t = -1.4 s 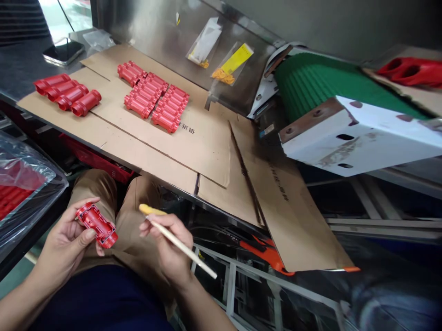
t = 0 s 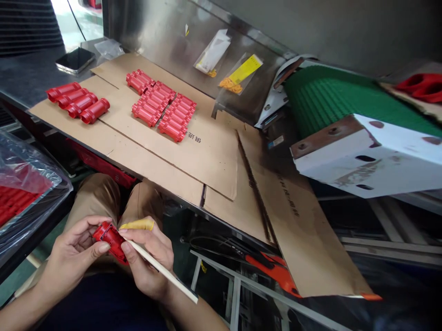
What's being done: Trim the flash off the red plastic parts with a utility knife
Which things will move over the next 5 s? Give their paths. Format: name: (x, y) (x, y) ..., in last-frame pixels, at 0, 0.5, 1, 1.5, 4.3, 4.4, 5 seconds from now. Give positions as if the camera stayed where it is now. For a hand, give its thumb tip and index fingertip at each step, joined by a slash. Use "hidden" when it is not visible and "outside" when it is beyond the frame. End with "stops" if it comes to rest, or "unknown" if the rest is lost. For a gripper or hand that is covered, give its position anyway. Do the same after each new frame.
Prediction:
white utility knife: (159, 267) (165, 282) (171, 264) (171, 256) (194, 236) (193, 237) (197, 240)
red plastic part: (112, 242) (110, 243) (113, 256) (110, 250) (61, 80) stops
red plastic part: (145, 76) (145, 76) (145, 76) (145, 76) (145, 76) (145, 76) (124, 216)
left hand: (111, 237)/(108, 221) (112, 240)/(107, 224) (114, 246)/(115, 226) (111, 242)/(110, 224) (72, 67)/(68, 72) (94, 66)/(94, 73) (138, 233)/(141, 214)
right hand: (124, 243)/(118, 234) (127, 250)/(119, 244) (131, 245)/(125, 242) (133, 245)/(127, 246) (172, 225)/(163, 222) (168, 225)/(159, 226) (162, 226)/(158, 222)

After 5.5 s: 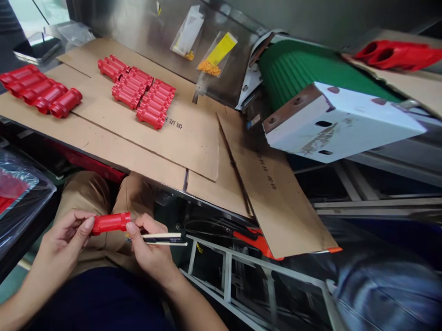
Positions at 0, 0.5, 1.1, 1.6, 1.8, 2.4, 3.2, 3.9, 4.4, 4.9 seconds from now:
white utility knife: (159, 239) (136, 275) (144, 279) (140, 287) (135, 290) (132, 292) (145, 282) (141, 274) (144, 274) (151, 252)
red plastic part: (110, 223) (100, 222) (92, 224) (92, 233) (93, 236) (93, 237) (89, 220) (84, 226) (80, 226) (89, 228)
left hand: (95, 221)/(96, 222) (104, 213)/(97, 196) (89, 216)/(88, 204) (96, 218)/(108, 214) (98, 221)/(108, 213) (97, 219)/(106, 214) (87, 214)/(81, 205) (87, 224)/(73, 219) (85, 225)/(70, 218) (91, 226)/(80, 216)
right hand: (126, 222)/(129, 236) (103, 246)/(102, 244) (108, 265)/(98, 253) (100, 275)/(88, 260) (91, 280)/(79, 266) (91, 280)/(75, 264) (91, 271)/(85, 269) (112, 249)/(104, 237) (111, 249)/(109, 238) (114, 242)/(111, 236)

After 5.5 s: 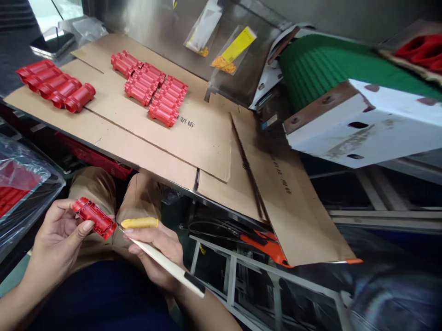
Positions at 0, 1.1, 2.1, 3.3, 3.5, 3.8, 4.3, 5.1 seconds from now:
white utility knife: (166, 263) (157, 267) (154, 253) (150, 260) (146, 269) (144, 271) (149, 271) (161, 277)
red plastic part: (95, 218) (94, 219) (100, 221) (101, 226) (100, 226) (101, 227) (102, 228) (89, 223)
left hand: (97, 217)/(85, 207) (96, 217)/(85, 208) (100, 218)/(93, 208) (102, 226)/(95, 222) (104, 227)/(96, 223) (106, 230)/(98, 227) (103, 229)/(94, 221) (98, 224)/(96, 211)
right hand: (128, 250)/(123, 240) (121, 250)/(116, 237) (137, 273)/(123, 266) (116, 241)/(113, 228) (113, 242)/(108, 230) (113, 243)/(106, 230) (118, 245)/(113, 232) (125, 245)/(119, 228)

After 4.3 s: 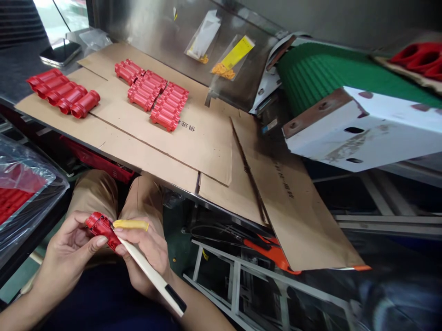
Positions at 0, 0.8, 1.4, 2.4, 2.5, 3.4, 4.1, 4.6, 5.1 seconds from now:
white utility knife: (151, 273) (163, 279) (159, 276) (153, 283) (151, 283) (171, 262) hidden hidden hidden
red plastic part: (104, 231) (92, 225) (90, 229) (91, 234) (90, 235) (97, 224) (11, 58) (24, 66) (36, 73)
red plastic part: (134, 66) (134, 66) (134, 66) (134, 66) (134, 66) (134, 66) (134, 66) (134, 66) (119, 99)
left hand: (106, 231)/(97, 224) (101, 226)/(99, 214) (102, 230)/(98, 218) (108, 237)/(96, 225) (109, 237)/(96, 227) (106, 223)/(101, 200) (32, 68)/(21, 61) (98, 67)/(93, 60) (126, 108)/(125, 106)
right hand: (120, 247)/(115, 234) (127, 247)/(121, 230) (125, 247)/(118, 236) (126, 246)/(121, 231) (123, 246)/(118, 230) (140, 242)/(134, 229) unknown

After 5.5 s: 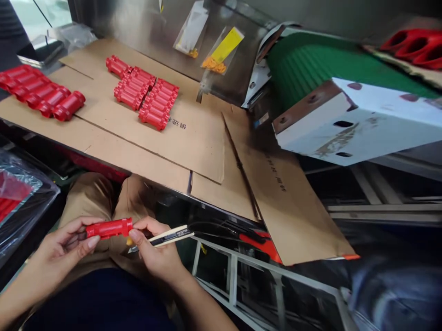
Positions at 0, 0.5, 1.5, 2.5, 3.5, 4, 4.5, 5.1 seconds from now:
white utility knife: (163, 240) (158, 252) (153, 253) (150, 262) (137, 296) (141, 293) (140, 295) (143, 275)
red plastic part: (109, 229) (107, 236) (105, 243) (99, 232) (86, 232) stops
left hand: (104, 236)/(106, 223) (89, 229)/(91, 235) (107, 236)/(118, 233) (94, 234)/(85, 218) (83, 223)/(85, 209) (85, 227)/(86, 210) (85, 224)/(87, 209) (88, 229)/(84, 217)
right hand: (127, 228)/(129, 238) (125, 235)/(125, 244) (118, 239)/(119, 249) (113, 243)/(116, 247) (101, 277)/(88, 265) (105, 275)/(91, 265) (103, 278)/(90, 271) (115, 252)/(111, 239)

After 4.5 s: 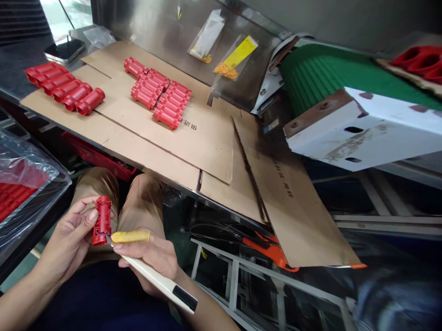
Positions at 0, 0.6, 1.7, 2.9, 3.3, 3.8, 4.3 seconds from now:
white utility knife: (155, 278) (158, 260) (149, 271) (163, 263) (156, 266) (157, 265) (158, 268)
red plastic part: (102, 221) (105, 220) (104, 226) (95, 219) (96, 222) (96, 222) (92, 224)
left hand: (101, 211)/(102, 199) (106, 215)/(100, 206) (105, 228)/(97, 221) (107, 220)/(104, 211) (109, 223)/(106, 219) (109, 224)/(105, 224) (106, 224)/(103, 216)
right hand: (120, 260)/(110, 252) (131, 238)/(127, 226) (122, 245)/(116, 232) (130, 236)/(123, 222) (122, 246)/(118, 228) (122, 246)/(116, 230) (123, 246)/(118, 236)

